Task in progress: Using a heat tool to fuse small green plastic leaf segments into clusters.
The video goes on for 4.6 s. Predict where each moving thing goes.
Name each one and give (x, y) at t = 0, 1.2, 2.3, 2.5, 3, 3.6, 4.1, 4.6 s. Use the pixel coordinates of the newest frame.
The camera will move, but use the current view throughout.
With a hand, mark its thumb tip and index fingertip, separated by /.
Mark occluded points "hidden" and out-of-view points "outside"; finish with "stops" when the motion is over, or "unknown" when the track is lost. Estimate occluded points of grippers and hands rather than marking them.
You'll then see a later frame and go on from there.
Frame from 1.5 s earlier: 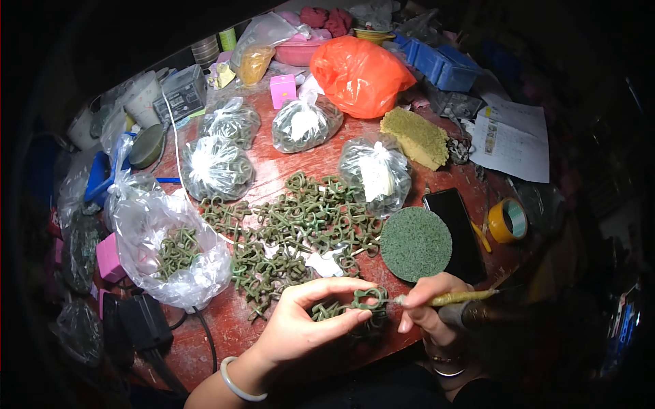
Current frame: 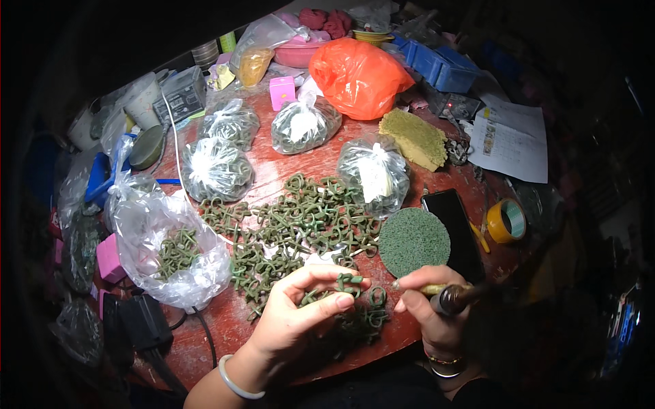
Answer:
black soldering iron: (450, 300) (435, 283) (417, 277) (413, 280) (431, 271) (404, 301) (432, 301) (446, 295)
yellow-handled scraping tool: (434, 289) (444, 282) (412, 283) (404, 286) (428, 278) (415, 293) (430, 290) (434, 285)
small green ring-shaped piece: hidden hidden hidden hidden hidden (358, 298) (359, 295) (346, 288)
left hand: (349, 301)/(352, 278) (171, 219)/(161, 213) (355, 303)/(346, 301) (341, 303)/(337, 301) (338, 300)/(331, 283) (351, 308)/(342, 296) (348, 305)/(331, 283) (345, 302)/(348, 268)
right hand: (397, 298)/(404, 281) (394, 291)/(394, 283) (376, 295)/(379, 287) (370, 297)/(374, 287) (393, 286)/(398, 274) (373, 302)/(387, 279) (386, 301)/(397, 285) (394, 287)/(410, 275)

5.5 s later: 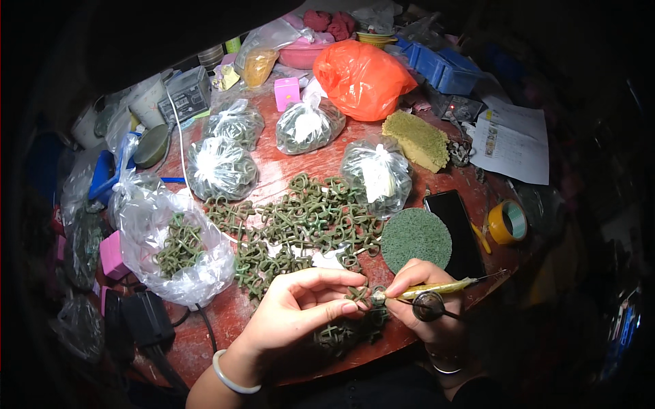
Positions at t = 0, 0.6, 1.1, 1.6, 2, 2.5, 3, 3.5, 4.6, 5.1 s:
black soldering iron: (428, 307) (417, 305) (438, 311) (432, 317) (438, 302) (434, 315) (448, 290) (445, 302) (434, 301) (433, 300)
small green ring-shaped piece: (359, 296) (356, 291) (344, 280) (351, 288) (351, 290) (353, 289) (353, 284) (359, 293) (344, 299) (348, 295)
left hand: (348, 306)/(360, 278) (343, 299)/(354, 273) (338, 287)/(349, 263) (346, 296)/(354, 268) (341, 298)/(356, 266) (345, 300)/(356, 267) (345, 294)/(355, 270) (352, 301)/(361, 283) (328, 289)/(352, 285) (334, 291)/(353, 282)
right hand: (389, 307)/(392, 292) (388, 312)/(392, 303) (388, 302)/(401, 284) (385, 307)/(397, 293) (387, 300)/(400, 282) (387, 299)/(398, 286) (400, 283)/(413, 267) (392, 298)/(395, 282) (385, 305)/(396, 287) (385, 302)/(393, 290)

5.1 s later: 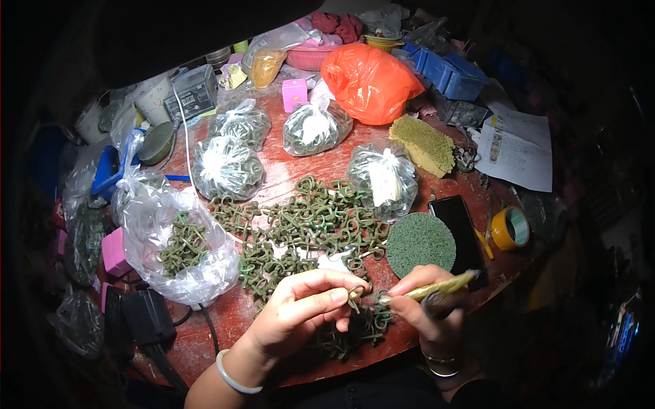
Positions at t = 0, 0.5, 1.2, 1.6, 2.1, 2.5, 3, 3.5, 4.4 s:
black soldering iron: (437, 305) (450, 300) (445, 298) (409, 293) (426, 268) (448, 283) (451, 291) (456, 286) (428, 324)
yellow-handled scraping tool: (434, 288) (440, 287) (434, 287) (427, 290) (425, 275) (437, 280) (431, 284) (435, 281) (427, 304)
small green ring-shaped piece: (353, 299) (356, 292) (353, 294) (356, 302) (360, 295) (354, 297) (358, 301) (357, 285) (362, 288)
left hand: (339, 295)/(357, 285) (344, 296)/(358, 276) (334, 294)/(357, 278) (339, 293)/(358, 285) (342, 291)/(353, 286) (340, 288)/(347, 284) (344, 298)/(346, 290) (352, 298)/(358, 279) (358, 305)/(359, 284)
right hand: (389, 306)/(398, 294) (394, 296)/(404, 283) (391, 302)/(397, 281) (371, 304)/(391, 269) (383, 281)/(387, 261) (402, 286)/(406, 269) (402, 288)/(398, 278) (412, 282)/(413, 265) (384, 306)/(389, 285)

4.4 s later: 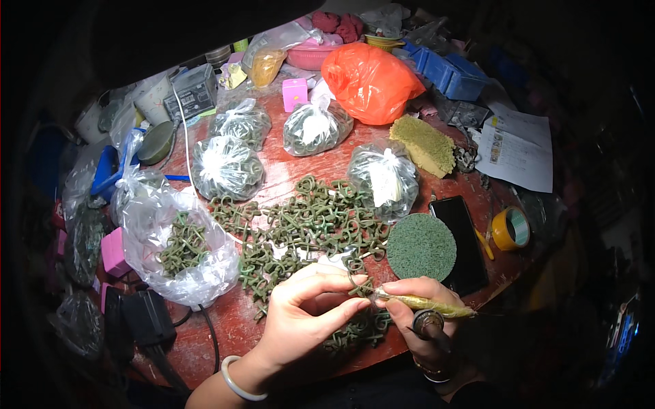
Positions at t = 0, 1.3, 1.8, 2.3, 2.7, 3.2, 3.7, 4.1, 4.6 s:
black soldering iron: (428, 325) (428, 308) (453, 302) (433, 315) (386, 275) (373, 264) (394, 254) (382, 266) (391, 266)
yellow-handled scraping tool: (427, 305) (425, 296) (434, 289) (431, 299) (422, 285) (419, 283) (429, 281) (423, 292) (428, 286)
left hand: (358, 306)/(359, 285) (341, 288)/(352, 275) (349, 293)/(353, 282) (364, 309)/(360, 304) (346, 288)/(345, 313) (362, 308)/(351, 318) (347, 292)/(341, 290) (352, 302)/(348, 294) (359, 302)/(350, 276)
right hand: (384, 306)/(389, 286) (387, 303)/(390, 284) (401, 293)/(409, 273) (389, 301)/(392, 285) (398, 280)/(399, 264) (386, 282)/(390, 263) (380, 276)/(392, 260) (388, 285)/(401, 268) (395, 279)/(408, 262)

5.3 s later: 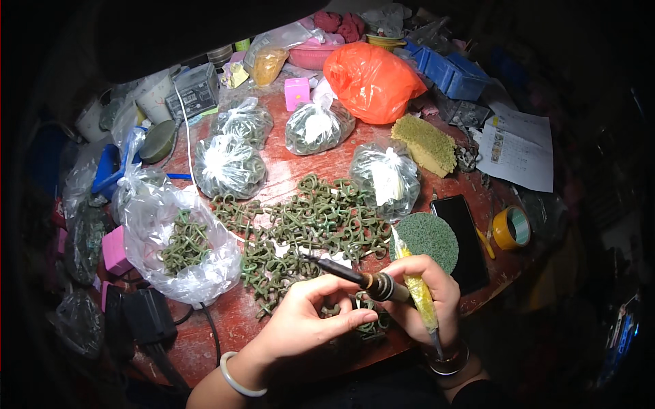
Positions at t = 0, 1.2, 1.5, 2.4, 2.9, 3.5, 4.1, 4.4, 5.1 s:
black soldering iron: (379, 286) (437, 315) (439, 320) (430, 325) (442, 322) (447, 310) (431, 311) (434, 305) (417, 298)
yellow-handled scraping tool: (418, 288) (437, 299) (435, 303) (437, 303) (439, 300) (442, 295) (437, 293) (441, 289) (428, 290)
left hand: (366, 319)/(367, 289) (361, 320)/(376, 281) (361, 318)/(370, 280) (369, 315)/(371, 280) (367, 317)/(364, 281) (367, 315)/(366, 279) (356, 305)/(359, 283) (355, 302)/(362, 281) (353, 296)/(364, 277)
right hand: (378, 293)/(389, 271) (394, 311)/(400, 293) (391, 315)/(394, 303) (391, 311)/(396, 299) (393, 312)/(399, 299) (399, 307)/(404, 294) (393, 306)/(397, 295) (394, 307)/(396, 294) (384, 298)/(384, 279)

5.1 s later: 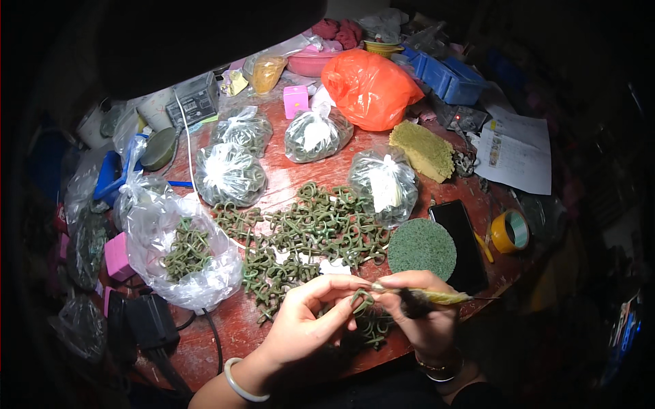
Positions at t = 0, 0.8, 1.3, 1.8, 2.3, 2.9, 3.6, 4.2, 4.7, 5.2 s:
black soldering iron: (414, 303) (421, 328) (435, 312) (440, 313) (422, 306) (423, 304) (434, 303) (418, 310) (428, 290) (388, 307)
left hand: (351, 302)/(363, 283) (348, 298)/(351, 280) (347, 295)/(351, 278) (350, 297)/(357, 276) (341, 291)/(350, 280) (346, 295)/(359, 284) (339, 287)/(351, 277) (338, 286)/(349, 275) (342, 287)/(354, 274) (350, 295)/(361, 286)
right hand: (382, 303)/(382, 284) (377, 316)/(382, 297) (387, 311)/(389, 295) (395, 304)/(400, 292) (390, 299)/(395, 287) (389, 301)/(388, 292) (392, 307)/(391, 295) (381, 313)/(380, 297) (391, 292)/(398, 270) (381, 296)/(383, 279)

